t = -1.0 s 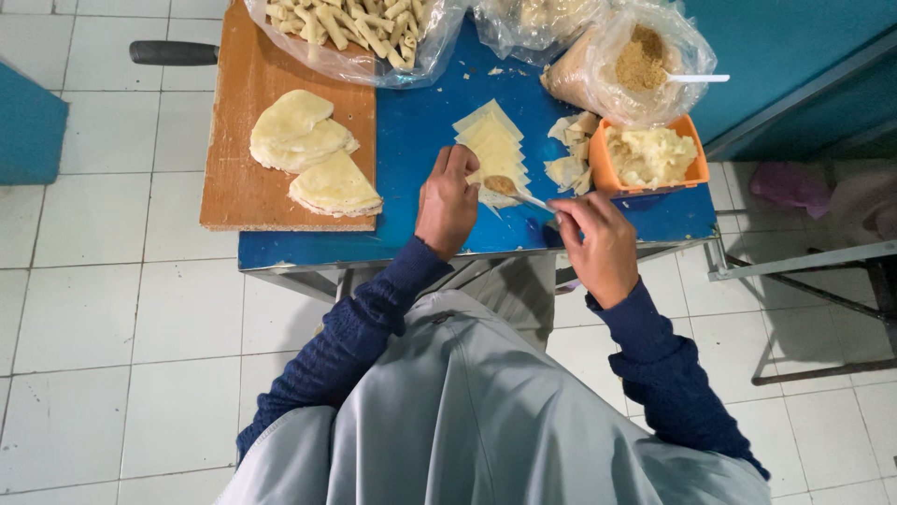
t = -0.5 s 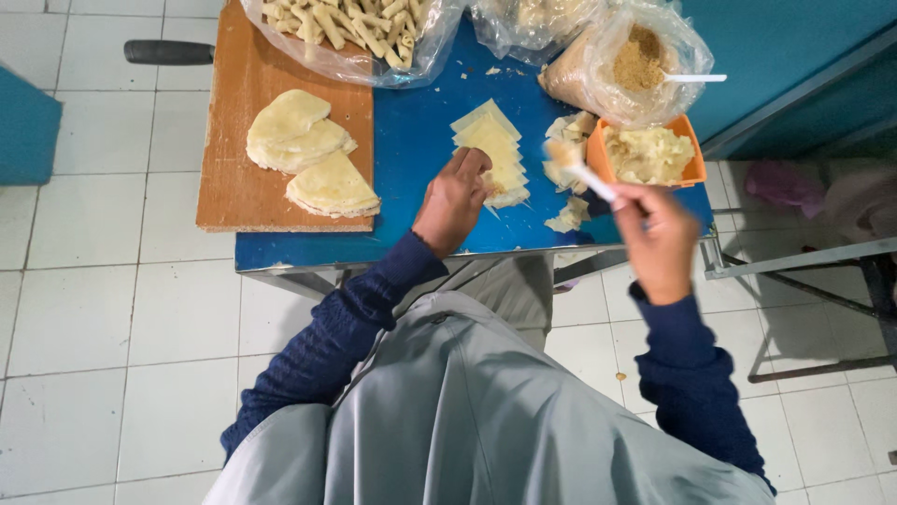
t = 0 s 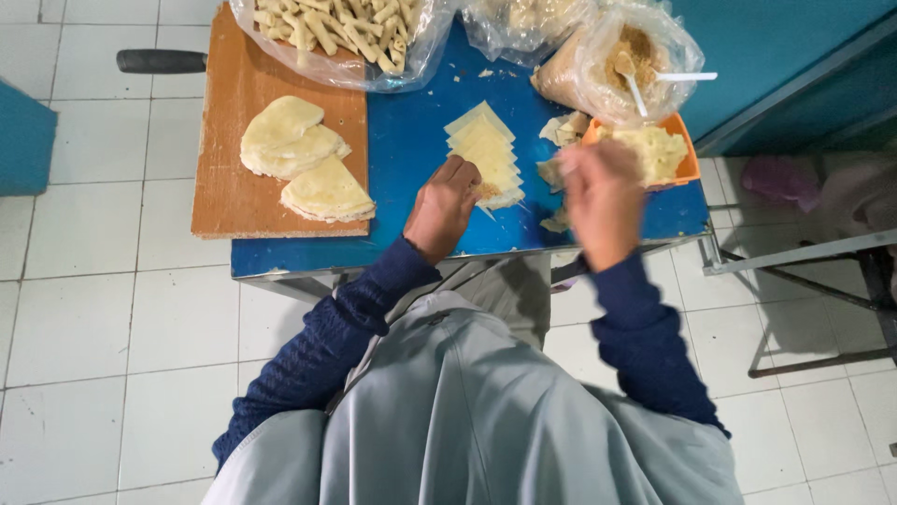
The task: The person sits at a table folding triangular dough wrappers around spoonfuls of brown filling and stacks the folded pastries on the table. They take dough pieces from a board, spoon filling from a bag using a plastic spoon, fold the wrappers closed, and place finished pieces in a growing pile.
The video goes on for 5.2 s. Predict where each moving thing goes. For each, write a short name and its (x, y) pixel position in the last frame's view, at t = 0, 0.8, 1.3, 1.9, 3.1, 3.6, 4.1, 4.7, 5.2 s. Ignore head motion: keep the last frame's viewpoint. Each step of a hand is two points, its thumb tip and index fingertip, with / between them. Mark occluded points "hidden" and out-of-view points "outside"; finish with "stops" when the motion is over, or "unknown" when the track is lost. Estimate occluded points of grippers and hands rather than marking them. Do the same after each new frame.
triangular dough wrapper: (498, 189) (488, 191) (487, 189) (491, 179) (485, 170) (482, 167) (488, 162) (479, 150) (485, 107)
left hand: (476, 197)/(474, 183) (472, 195)/(481, 185) (481, 216)/(481, 190) (482, 198)/(480, 186) (484, 182)/(483, 172) (479, 176)/(479, 171) (481, 168)/(479, 163) (472, 214)/(480, 187) (485, 225)/(495, 193)
right hand: (572, 165)/(572, 155) (515, 206)/(501, 177) (518, 201)/(504, 182) (506, 180)/(510, 175) (489, 178)/(493, 173) (489, 186)/(493, 175) (504, 184)/(495, 163) (505, 149)/(479, 117) (472, 93)/(463, 45)

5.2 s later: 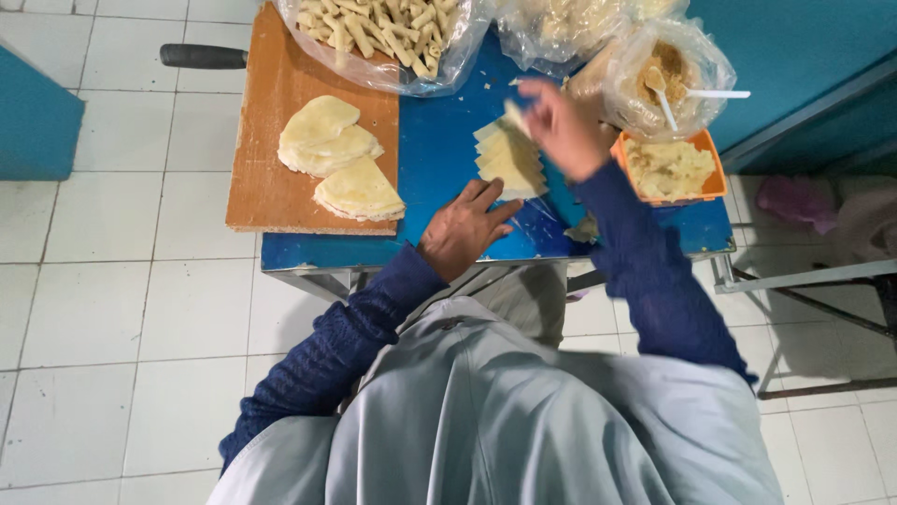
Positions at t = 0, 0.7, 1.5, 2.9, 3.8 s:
torn dough scrap: (582, 230) (582, 230) (542, 211) (576, 233) (576, 233)
left hand: (508, 232)/(519, 201) (496, 212)/(496, 204) (524, 208)/(521, 206) (495, 186)/(499, 181) (490, 191)/(479, 177)
right hand: (505, 101)/(499, 55) (616, 228)/(609, 208) (561, 206)/(557, 205) (591, 202)/(584, 190) (671, 101)/(670, 93)

